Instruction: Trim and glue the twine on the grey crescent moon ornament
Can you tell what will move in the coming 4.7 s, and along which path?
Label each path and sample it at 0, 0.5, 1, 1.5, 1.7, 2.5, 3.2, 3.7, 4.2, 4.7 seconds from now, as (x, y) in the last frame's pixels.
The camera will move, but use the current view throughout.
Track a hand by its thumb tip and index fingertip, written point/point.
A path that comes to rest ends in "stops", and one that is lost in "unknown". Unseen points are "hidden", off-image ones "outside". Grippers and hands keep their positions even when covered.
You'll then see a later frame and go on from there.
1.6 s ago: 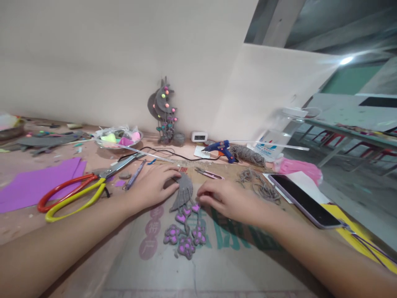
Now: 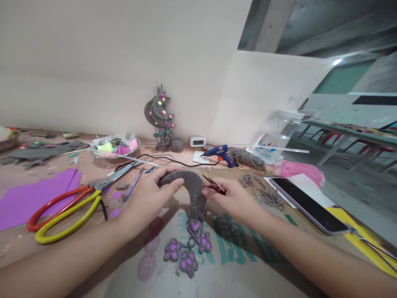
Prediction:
grey crescent moon ornament with purple charms: (195, 190) (200, 179) (193, 181) stops
small pink thread snips: (215, 185) (221, 182) (218, 182) (208, 188) (207, 188) (209, 184) (210, 184) (210, 184) (205, 188) (211, 182)
left hand: (182, 178)/(183, 170) (194, 198)/(198, 199) (191, 194)/(194, 195) (191, 197)/(191, 200) (192, 197)/(191, 199) (191, 195)/(190, 199) (190, 193)/(187, 198) (189, 193)/(184, 198) (191, 196)/(190, 200) (190, 195)/(191, 197)
right hand: (201, 188)/(204, 195) (204, 184)/(208, 194) (218, 185)/(210, 173) (210, 190)/(204, 184) (210, 190)/(204, 184) (212, 188)/(207, 182) (212, 188)/(207, 180) (211, 188)/(206, 182) (209, 191)/(205, 184) (214, 185)/(209, 177)

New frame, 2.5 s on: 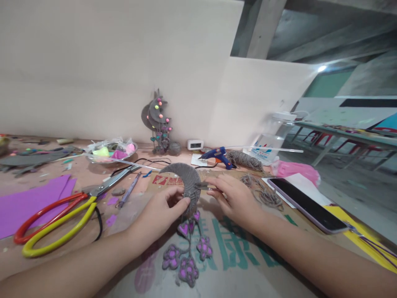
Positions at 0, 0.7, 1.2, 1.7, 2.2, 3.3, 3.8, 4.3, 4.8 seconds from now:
grey crescent moon ornament with purple charms: (192, 182) (191, 182) (190, 181) (192, 183) (191, 183) (188, 200) (188, 208) (200, 181) (239, 144)
left hand: (190, 198)/(189, 202) (189, 195)/(186, 201) (188, 195)/(183, 201) (190, 199)/(189, 203) (189, 198)/(189, 201) (176, 191)/(180, 188) (178, 193)/(183, 183) (181, 174)/(179, 158) (204, 211)/(205, 193)
right hand: (211, 189)/(205, 184) (211, 189)/(206, 182) (210, 190)/(205, 184) (208, 193)/(204, 186) (212, 187)/(207, 179) (208, 189)/(202, 181) (199, 203)/(190, 191) (205, 188)/(200, 192) (242, 166)/(232, 161)

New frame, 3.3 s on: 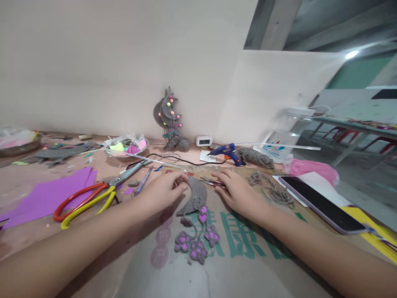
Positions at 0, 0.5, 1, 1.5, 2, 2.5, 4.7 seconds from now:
grey crescent moon ornament with purple charms: (198, 194) (198, 201) (210, 176) (251, 140) (261, 137) (222, 168) (198, 186)
left hand: (187, 185)/(190, 182) (189, 187)/(193, 178) (193, 168)/(191, 154) (215, 203)/(215, 188) (216, 227)/(226, 203) (191, 154)/(193, 151) (195, 170)/(195, 194)
right hand: (217, 185)/(212, 176) (208, 197)/(200, 186) (215, 182)/(210, 186) (253, 162)/(243, 157) (262, 162)/(252, 156) (227, 180)/(222, 185) (208, 199)/(214, 205)

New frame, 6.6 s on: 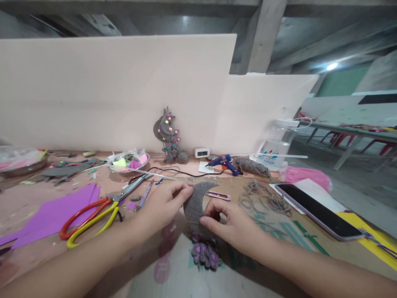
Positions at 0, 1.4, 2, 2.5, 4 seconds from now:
grey crescent moon ornament with purple charms: (194, 204) (195, 207) (194, 206) (193, 208) (200, 211)
left hand: (193, 188)/(188, 202) (195, 191)/(189, 207) (192, 186)/(189, 201) (195, 194)/(186, 204) (200, 204)/(200, 204)
right hand: (203, 218)/(208, 223) (203, 217)/(208, 223) (203, 219)/(209, 225) (203, 219)/(208, 224) (213, 198)/(209, 196)

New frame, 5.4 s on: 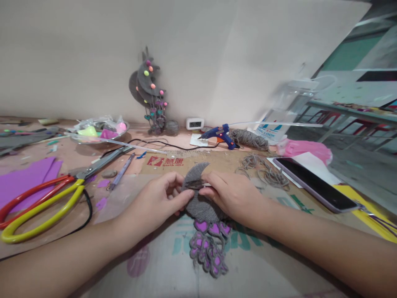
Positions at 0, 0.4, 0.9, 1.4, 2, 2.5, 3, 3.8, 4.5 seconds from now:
right hand: (201, 191)/(205, 185) (202, 190)/(206, 187) (205, 185)/(205, 181) (204, 183)/(206, 183) (204, 185)/(206, 179) (205, 184)/(206, 181) (205, 187)/(206, 182) (204, 186)/(207, 183) (207, 184)/(207, 180)

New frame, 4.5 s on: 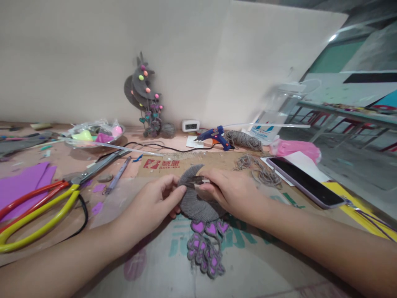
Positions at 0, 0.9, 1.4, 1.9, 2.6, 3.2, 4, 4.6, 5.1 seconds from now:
small pink thread snips: (200, 180) (198, 183) (197, 184) (199, 183) (198, 183) (199, 184) (197, 184) (206, 193) (202, 197)
left hand: (188, 188)/(186, 196) (188, 189)/(186, 200) (188, 191)/(185, 202) (188, 190)/(187, 199) (188, 191)/(186, 203) (188, 190)/(186, 201) (189, 192)/(185, 205) (187, 183)/(187, 195) (184, 179)/(179, 190)
right hand: (202, 185)/(203, 181) (200, 188)/(200, 180) (198, 188)/(201, 184) (201, 186)/(199, 181) (198, 187)/(201, 185) (198, 189)/(199, 183) (197, 187)/(201, 185) (194, 198)/(201, 202) (190, 204)/(201, 206)

